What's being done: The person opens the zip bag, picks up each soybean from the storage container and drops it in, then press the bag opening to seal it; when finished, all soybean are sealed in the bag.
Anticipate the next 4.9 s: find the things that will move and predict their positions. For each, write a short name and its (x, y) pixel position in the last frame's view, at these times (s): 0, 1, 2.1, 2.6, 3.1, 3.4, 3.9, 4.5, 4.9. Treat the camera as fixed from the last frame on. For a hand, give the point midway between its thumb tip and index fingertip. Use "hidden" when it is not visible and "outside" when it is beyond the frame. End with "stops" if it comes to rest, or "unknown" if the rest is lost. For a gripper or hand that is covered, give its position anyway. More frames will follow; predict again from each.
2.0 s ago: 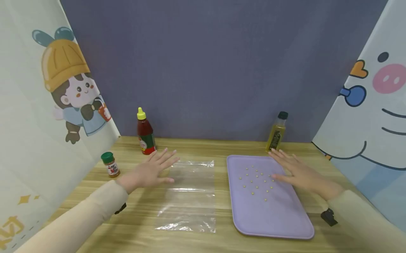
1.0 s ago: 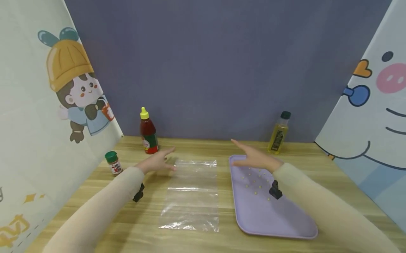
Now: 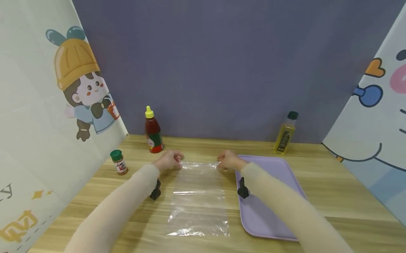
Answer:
clear plastic zip bag: (199, 198) (203, 186) (205, 190) (205, 191) (205, 191) (204, 192) (205, 193) (206, 195) (207, 195)
left hand: (184, 164) (185, 156) (187, 160) (188, 161) (187, 161) (187, 161) (206, 162) (213, 163) (211, 163)
right hand: (219, 165) (224, 156) (226, 161) (218, 158) (212, 162) stops

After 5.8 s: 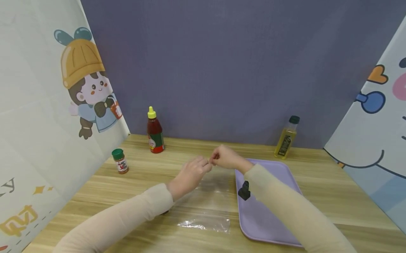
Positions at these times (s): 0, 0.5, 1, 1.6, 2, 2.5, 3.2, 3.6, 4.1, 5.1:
clear plastic zip bag: (206, 197) (208, 200) (210, 203) (210, 201) (211, 203) (209, 207) (207, 201) (207, 194) stops
left hand: (209, 170) (213, 179) (221, 188) (222, 193) (219, 182) (212, 178) (211, 175) (201, 170) (201, 174) (203, 173)
right hand: (213, 164) (211, 162) (211, 161) (213, 159) (215, 161) (227, 175) (227, 170) (225, 168) (229, 176) (260, 165)

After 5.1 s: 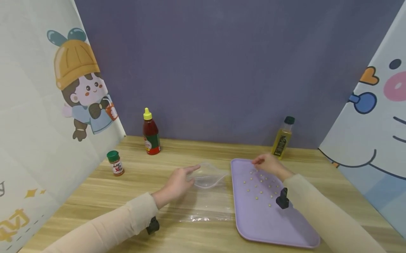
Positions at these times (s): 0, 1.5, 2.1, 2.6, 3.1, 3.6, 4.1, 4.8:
small yellow soybean: hidden (260, 168) (248, 159) (226, 163) (215, 169) hidden hidden hidden
right hand: (256, 166) (263, 167) (250, 158) (228, 164) (217, 169) (223, 164) (244, 162) (256, 170)

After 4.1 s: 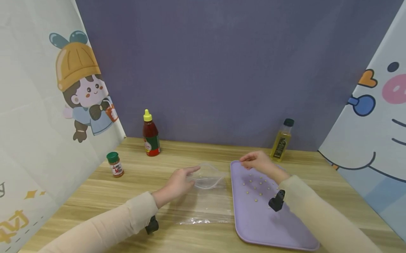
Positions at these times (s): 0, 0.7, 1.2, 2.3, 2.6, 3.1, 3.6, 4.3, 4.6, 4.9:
small yellow soybean: (251, 174) (251, 174) (250, 175) (246, 167) (236, 165) (216, 169) hidden hidden hidden hidden
right hand: (243, 164) (256, 172) (253, 177) (248, 167) (237, 166) (218, 170) (218, 169) (242, 165) (255, 167) (261, 172)

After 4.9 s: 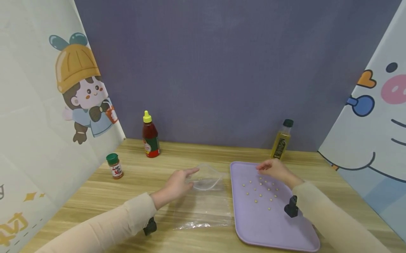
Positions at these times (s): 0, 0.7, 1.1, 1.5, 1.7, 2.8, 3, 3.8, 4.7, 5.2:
small yellow soybean: (265, 181) (261, 179) (261, 177) (257, 168) (249, 164) (211, 168) hidden hidden hidden hidden
right hand: (261, 172) (263, 180) (263, 176) (259, 170) (251, 165) (214, 169) (218, 168) (242, 174) (252, 182) (252, 181)

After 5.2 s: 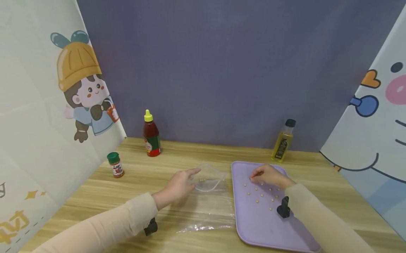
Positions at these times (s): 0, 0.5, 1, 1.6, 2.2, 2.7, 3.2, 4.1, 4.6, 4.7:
small yellow soybean: (251, 180) (254, 174) (244, 168) (223, 169) (216, 169) hidden hidden hidden hidden hidden
right hand: (253, 181) (256, 175) (246, 169) (225, 169) (218, 170) (231, 169) (255, 169) (271, 184) (270, 182) (271, 180)

